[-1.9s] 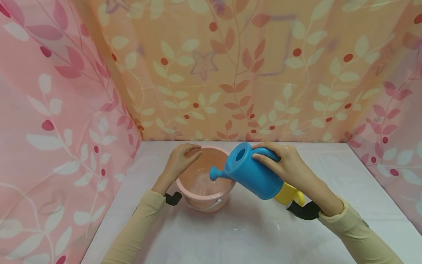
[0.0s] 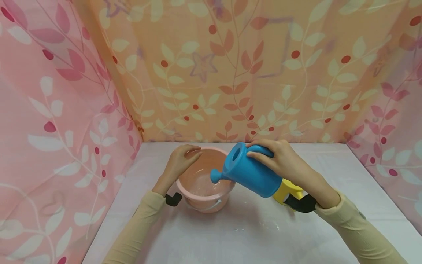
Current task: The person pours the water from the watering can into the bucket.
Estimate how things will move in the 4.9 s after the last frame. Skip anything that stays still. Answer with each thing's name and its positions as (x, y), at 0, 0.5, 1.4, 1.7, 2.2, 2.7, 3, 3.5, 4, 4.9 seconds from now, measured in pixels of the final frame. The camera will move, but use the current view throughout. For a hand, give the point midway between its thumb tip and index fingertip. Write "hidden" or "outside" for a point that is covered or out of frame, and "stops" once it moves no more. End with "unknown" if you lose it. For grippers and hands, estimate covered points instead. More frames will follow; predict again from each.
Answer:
blue watering can: (253, 171) (255, 170) (261, 169) (264, 170) (268, 171) (270, 172) (270, 171) (273, 169) (281, 160) (300, 150)
right hand: (247, 153) (248, 153) (261, 152) (268, 153) (276, 157) (280, 163) (282, 163) (285, 161) (298, 155) (321, 149)

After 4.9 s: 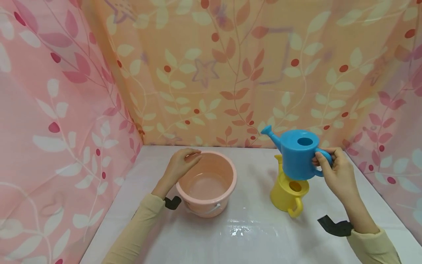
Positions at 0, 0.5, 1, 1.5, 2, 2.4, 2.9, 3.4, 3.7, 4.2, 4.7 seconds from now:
blue watering can: (299, 155) (309, 152) (314, 152) (314, 155) (315, 160) (315, 164) (315, 167) stops
right hand: (319, 154) (330, 153) (335, 152) (334, 156) (333, 163) (332, 167) (332, 171) (331, 173) (331, 175) (335, 177) (334, 181)

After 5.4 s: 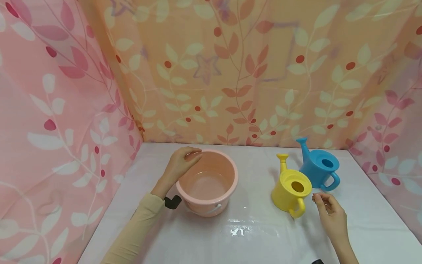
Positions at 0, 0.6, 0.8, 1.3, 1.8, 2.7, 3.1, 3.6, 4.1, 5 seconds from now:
yellow watering can: (291, 191) (291, 191) (291, 191) (291, 191) (293, 193) (294, 191) (294, 188) (292, 184) (287, 180) (275, 182)
right hand: (316, 195) (306, 203) (300, 204) (299, 203) (304, 202) (311, 199) (312, 197) (311, 192) (307, 187) (296, 184)

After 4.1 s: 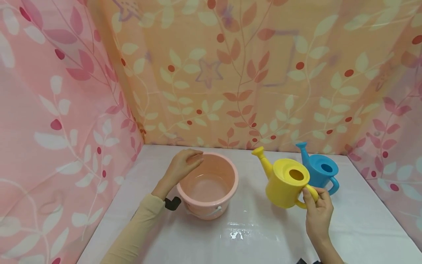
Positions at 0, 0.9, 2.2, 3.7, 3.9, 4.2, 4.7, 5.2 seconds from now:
yellow watering can: (287, 183) (274, 184) (265, 188) (265, 184) (265, 183) stops
right hand: (306, 190) (295, 187) (285, 183) (278, 173) (277, 172) (275, 171) (274, 170) (272, 169)

